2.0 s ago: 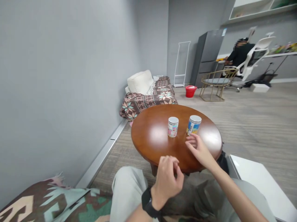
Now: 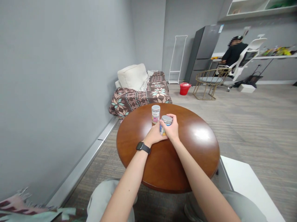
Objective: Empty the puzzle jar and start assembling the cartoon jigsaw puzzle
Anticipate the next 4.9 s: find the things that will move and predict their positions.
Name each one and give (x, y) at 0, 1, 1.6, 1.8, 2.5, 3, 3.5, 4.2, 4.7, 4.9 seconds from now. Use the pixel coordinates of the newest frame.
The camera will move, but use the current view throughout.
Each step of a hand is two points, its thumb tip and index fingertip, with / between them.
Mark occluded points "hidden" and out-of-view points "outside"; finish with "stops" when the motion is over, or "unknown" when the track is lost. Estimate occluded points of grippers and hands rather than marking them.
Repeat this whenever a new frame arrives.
clear plastic puzzle jar: (166, 125) (160, 123) (156, 126) (155, 126) (155, 123) (156, 124) (159, 124) (161, 122) (156, 120) (155, 119)
round silver jar lid: (167, 119) (176, 122) (179, 131) stops
blue cartoon picture sheet: (164, 128) (158, 125) (155, 125) (155, 125) (155, 123) (155, 123) (159, 123) (160, 121) (155, 119) (154, 118)
left hand: (168, 137)/(165, 123) (164, 130)/(160, 119) (147, 125)/(154, 119) (148, 124)/(153, 117) (148, 125)/(149, 117) (148, 125)/(151, 116) (152, 123)/(155, 115) (161, 123)/(157, 117) (150, 116)/(148, 117) (149, 117)/(148, 118)
right hand: (161, 121)/(167, 116) (170, 118)/(170, 123) (162, 120)/(159, 119) (156, 126)/(155, 123) (158, 127)/(157, 122) (158, 128)/(157, 122) (159, 126)/(159, 121) (161, 123)/(160, 117) (168, 119)/(166, 117) (165, 120)/(164, 119)

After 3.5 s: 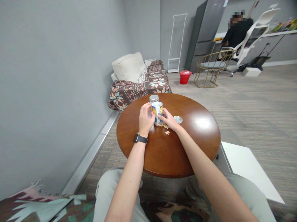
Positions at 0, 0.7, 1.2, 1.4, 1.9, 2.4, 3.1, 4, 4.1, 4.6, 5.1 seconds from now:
clear plastic puzzle jar: (157, 113) (159, 111) (154, 110) (153, 109) (140, 110) (149, 113) (143, 111) (141, 112) (141, 112) (143, 112) (146, 110)
puzzle jar with pink label: (154, 99) (154, 99) (154, 99) (154, 99) (154, 99) (154, 99) (154, 99) (154, 99) (154, 99) (158, 101) (183, 100)
blue cartoon picture sheet: (157, 113) (158, 110) (153, 109) (151, 108) (139, 111) (148, 113) (141, 112) (139, 112) (139, 112) (140, 112) (144, 110)
pile of jigsaw pieces: (163, 126) (163, 125) (160, 122) (160, 122) (159, 125) (158, 126) (155, 126) (159, 126) stops
left hand: (151, 113)/(152, 105) (159, 113)/(155, 107) (147, 106)/(146, 108) (146, 107)/(146, 108) (133, 112)/(136, 111) (143, 111)/(145, 112) (135, 112)/(137, 111) (134, 112)/(137, 111) (134, 112)/(137, 111) (135, 112)/(138, 111) (138, 111)/(140, 110)
right hand: (157, 116)/(157, 111) (159, 113)/(158, 106) (166, 107)/(164, 106) (163, 109)/(162, 108) (153, 121)/(152, 117) (156, 121)/(153, 124) (150, 125)/(148, 125) (157, 116)/(157, 114) (157, 114)/(160, 108) (157, 105)/(161, 100) (188, 99)/(196, 96)

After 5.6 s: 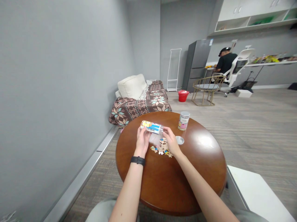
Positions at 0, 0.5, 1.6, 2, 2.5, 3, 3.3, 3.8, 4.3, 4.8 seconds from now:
clear plastic puzzle jar: (152, 128) (158, 128) (158, 134) (156, 135) (156, 135) (154, 136) (155, 136) (155, 136) (145, 131) (141, 132)
blue cartoon picture sheet: (151, 128) (155, 127) (155, 132) (155, 133) (157, 133) (156, 134) (157, 133) (156, 133) (165, 129) (169, 129)
left hand: (146, 127)/(145, 125) (149, 127)/(149, 127) (150, 125)/(152, 130) (150, 126)/(151, 129) (152, 126)/(153, 131) (151, 126)/(153, 133) (151, 126)/(153, 132) (149, 125)/(151, 131) (137, 125)/(143, 128) (149, 131)/(142, 128)
right hand: (164, 132)/(161, 129) (170, 132)/(167, 124) (167, 134)/(161, 130) (166, 134)/(162, 133) (166, 134)/(163, 134) (165, 134)/(162, 133) (166, 133)/(164, 133) (166, 133)/(163, 135) (182, 127)/(180, 127) (178, 126)/(178, 128)

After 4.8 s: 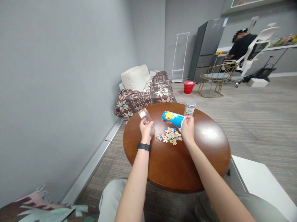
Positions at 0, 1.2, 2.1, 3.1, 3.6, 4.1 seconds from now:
blue cartoon picture sheet: (174, 119) (166, 123) (166, 121) (166, 120) (162, 118) (146, 137)
left hand: (154, 121)/(147, 119) (161, 120)/(157, 118) (158, 119)/(159, 115) (162, 122)/(159, 121) (158, 120)/(157, 120) (144, 134)/(140, 136)
right hand: (183, 116)/(183, 118) (188, 112)/(172, 115) (172, 121)/(175, 119) (174, 118)/(173, 119) (180, 116)/(173, 122) (184, 128)/(179, 123)

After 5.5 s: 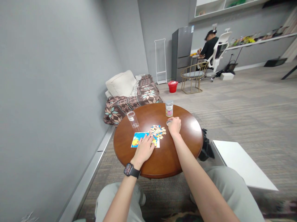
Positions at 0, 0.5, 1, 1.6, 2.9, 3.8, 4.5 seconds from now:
clear plastic puzzle jar: (133, 120) (133, 120) (133, 120) (133, 120) (133, 121) (150, 122) (146, 123)
blue cartoon picture sheet: (145, 140) (140, 148) (133, 141) stops
left hand: (153, 143)/(154, 138) (147, 152)/(149, 147) (155, 138)/(157, 135) (153, 137)/(153, 127) (140, 126)/(132, 121) (144, 131)/(145, 127) (145, 132)/(144, 129)
right hand: (172, 123)/(168, 121) (171, 122)/(168, 120) (161, 121)/(156, 122) (151, 132)/(148, 126) (156, 124)/(156, 126) (149, 126)/(153, 118) (147, 128)/(148, 120)

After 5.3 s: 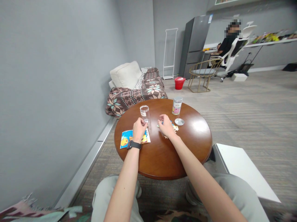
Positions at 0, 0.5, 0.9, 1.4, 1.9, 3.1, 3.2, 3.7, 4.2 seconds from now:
clear plastic puzzle jar: (145, 115) (146, 114) (147, 114) (151, 115) (155, 119) (156, 119) (156, 119) (159, 120) (143, 115)
round silver jar lid: (179, 122) (177, 121) (176, 121) (163, 118) (163, 115) (164, 114) (164, 114) (168, 116) (143, 108)
left hand: (146, 124)/(145, 122) (148, 124)/(145, 121) (148, 121)/(141, 113) (150, 122)/(147, 114) (152, 125)/(153, 114) (156, 125)/(155, 114) (156, 125)/(154, 114) (157, 124)/(156, 115) (145, 120)/(140, 117)
right hand: (159, 121)/(159, 117) (177, 121)/(179, 116) (177, 122)/(177, 115) (164, 113)/(163, 113) (166, 112)/(162, 108) (167, 111)/(162, 108) (165, 112)/(163, 108) (168, 110)/(165, 112) (164, 113)/(162, 116)

